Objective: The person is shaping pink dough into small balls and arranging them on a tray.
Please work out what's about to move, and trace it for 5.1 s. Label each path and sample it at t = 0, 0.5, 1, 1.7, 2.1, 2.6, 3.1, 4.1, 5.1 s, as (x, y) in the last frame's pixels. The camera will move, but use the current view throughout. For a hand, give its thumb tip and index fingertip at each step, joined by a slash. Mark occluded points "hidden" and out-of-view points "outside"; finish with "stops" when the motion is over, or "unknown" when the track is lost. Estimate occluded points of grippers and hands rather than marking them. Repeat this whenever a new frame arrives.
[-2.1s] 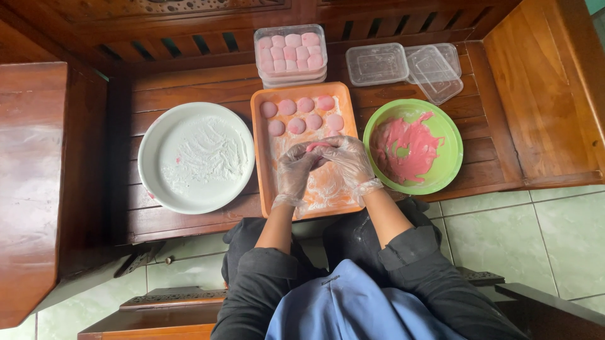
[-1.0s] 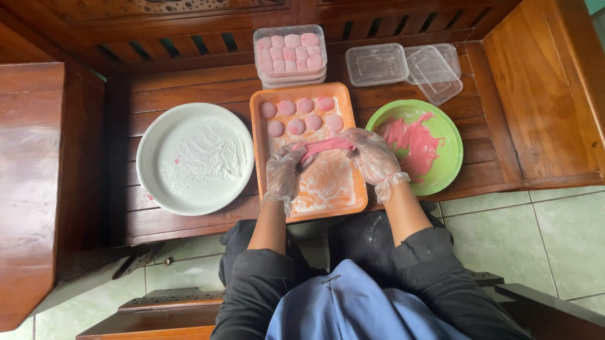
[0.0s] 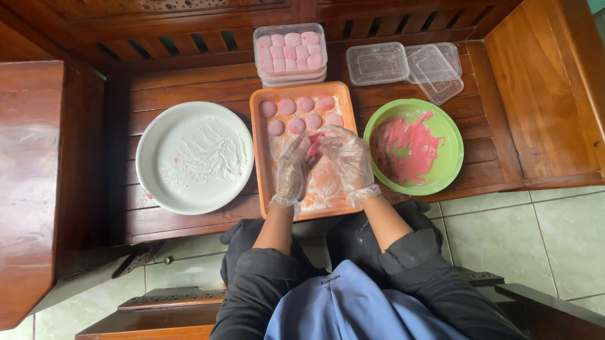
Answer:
piece of pink dough: (315, 144) (316, 142) (320, 143) (326, 141) (330, 134) (312, 147) (314, 146) (320, 147) (321, 137)
left hand: (308, 138)/(307, 130) (324, 148)/(308, 132) (316, 146)/(307, 139) (298, 142)/(294, 142) (295, 140)/(293, 141) (303, 136)/(305, 136) (314, 143)/(308, 137) (310, 145)/(305, 141) (282, 140)/(286, 145)
right hand: (319, 147)/(325, 127) (304, 147)/(309, 128) (320, 142)/(325, 133) (355, 129)/(353, 125) (363, 121)/(356, 121) (315, 140)/(328, 125) (310, 159)/(316, 136) (334, 142)/(340, 125) (360, 124)/(351, 120)

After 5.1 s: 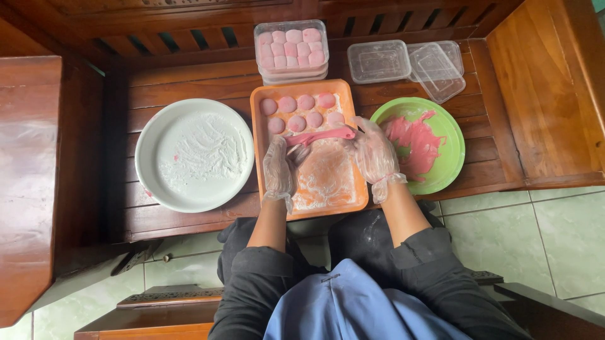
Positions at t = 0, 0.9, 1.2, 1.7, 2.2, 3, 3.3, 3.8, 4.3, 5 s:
left hand: (283, 138)/(287, 143) (320, 138)/(312, 133) (313, 139)/(306, 136) (309, 142)/(303, 138) (302, 141)/(296, 138) (292, 137)/(295, 135) (299, 141)/(304, 139) (316, 141)/(314, 140) (314, 143)/(309, 138) (309, 142)/(304, 139)
right hand: (361, 122)/(352, 118) (302, 150)/(311, 125) (309, 150)/(317, 129) (323, 149)/(328, 133) (343, 137)/(344, 127) (348, 137)/(350, 117) (326, 136)/(331, 125) (311, 154)/(316, 124) (310, 145)/(317, 127) (336, 140)/(343, 126)

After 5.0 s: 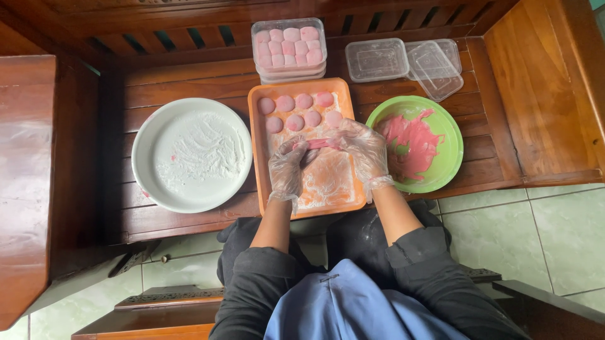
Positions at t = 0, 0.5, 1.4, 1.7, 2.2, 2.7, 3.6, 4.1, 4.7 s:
left hand: (306, 142)/(301, 138) (293, 137)/(291, 138) (303, 135)/(311, 134) (314, 141)/(313, 137) (319, 144)/(314, 136) (314, 141)/(313, 140) (288, 132)/(298, 132) (306, 140)/(304, 134) (316, 141)/(311, 131)
right hand: (333, 139)/(340, 125) (343, 128)/(348, 120) (301, 144)/(309, 127) (303, 147)/(307, 125) (323, 146)/(328, 128) (332, 140)/(340, 123) (354, 112)/(347, 110) (335, 128)/(338, 122) (297, 148)/(305, 125)

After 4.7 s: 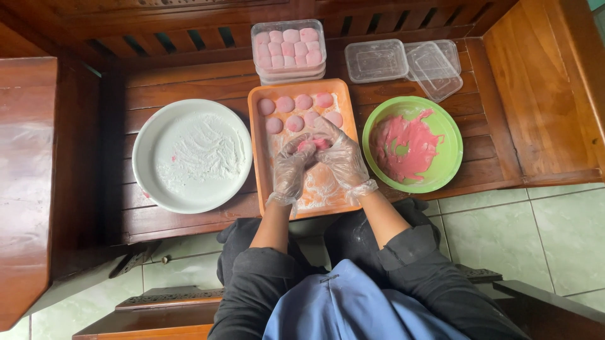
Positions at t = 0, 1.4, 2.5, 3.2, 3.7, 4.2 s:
left hand: (315, 141)/(310, 131) (292, 139)/(290, 136) (316, 143)/(306, 130) (329, 153)/(285, 119) (327, 150)/(312, 137) (317, 149)/(312, 143)
right hand: (296, 148)/(304, 125) (336, 133)/(344, 119) (312, 146)/(317, 130) (320, 139)/(322, 128) (315, 150)/(321, 134) (320, 154)/(320, 144)

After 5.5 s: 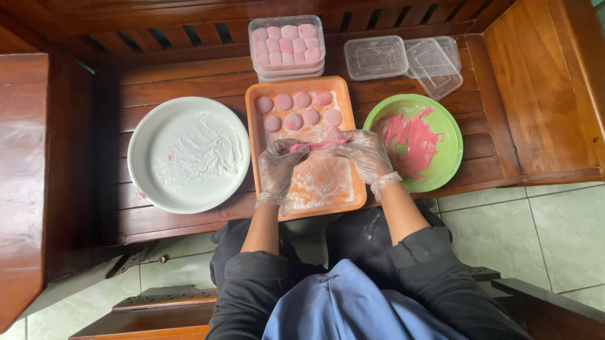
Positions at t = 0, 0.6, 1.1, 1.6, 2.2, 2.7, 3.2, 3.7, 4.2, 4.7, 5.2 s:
left hand: (312, 143)/(301, 140) (293, 142)/(287, 138) (278, 137)/(275, 141) (312, 137)/(310, 137) (319, 147)/(312, 141) (313, 148)/(307, 142) (301, 142)/(299, 140) (291, 139)/(289, 139) (313, 137)/(313, 139) (325, 145)/(314, 141) (324, 148)/(316, 148)
right hand: (329, 147)/(335, 134) (349, 135)/(354, 126) (350, 142)/(350, 127) (318, 150)/(324, 128) (305, 152)/(311, 137) (341, 149)/(340, 140) (341, 139)/(348, 120) (350, 140)/(347, 119) (324, 145)/(329, 128) (305, 159)/(309, 138) (315, 153)/(320, 136)

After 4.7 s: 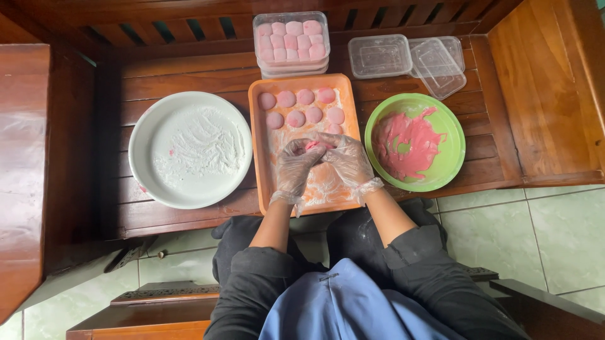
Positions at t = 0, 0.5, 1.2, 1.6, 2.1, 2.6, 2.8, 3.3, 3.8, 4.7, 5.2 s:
left hand: (327, 144)/(316, 140) (326, 147)/(318, 147) (312, 143)/(308, 142) (301, 138)/(299, 138) (289, 133)/(285, 137) (287, 128)/(289, 135) (299, 128)/(306, 133) (322, 140)/(317, 137) (316, 143)/(312, 141) (298, 135)/(295, 137) (290, 132)/(286, 135)
right hand: (307, 157)/(311, 137) (316, 151)/(322, 135) (333, 142)/(339, 131) (346, 129)/(346, 127) (365, 115)/(346, 122) (339, 143)/(338, 126) (330, 145)/(333, 131) (310, 153)/(311, 133) (309, 150)/(315, 139) (342, 137)/(344, 130) (354, 135)/(349, 120)

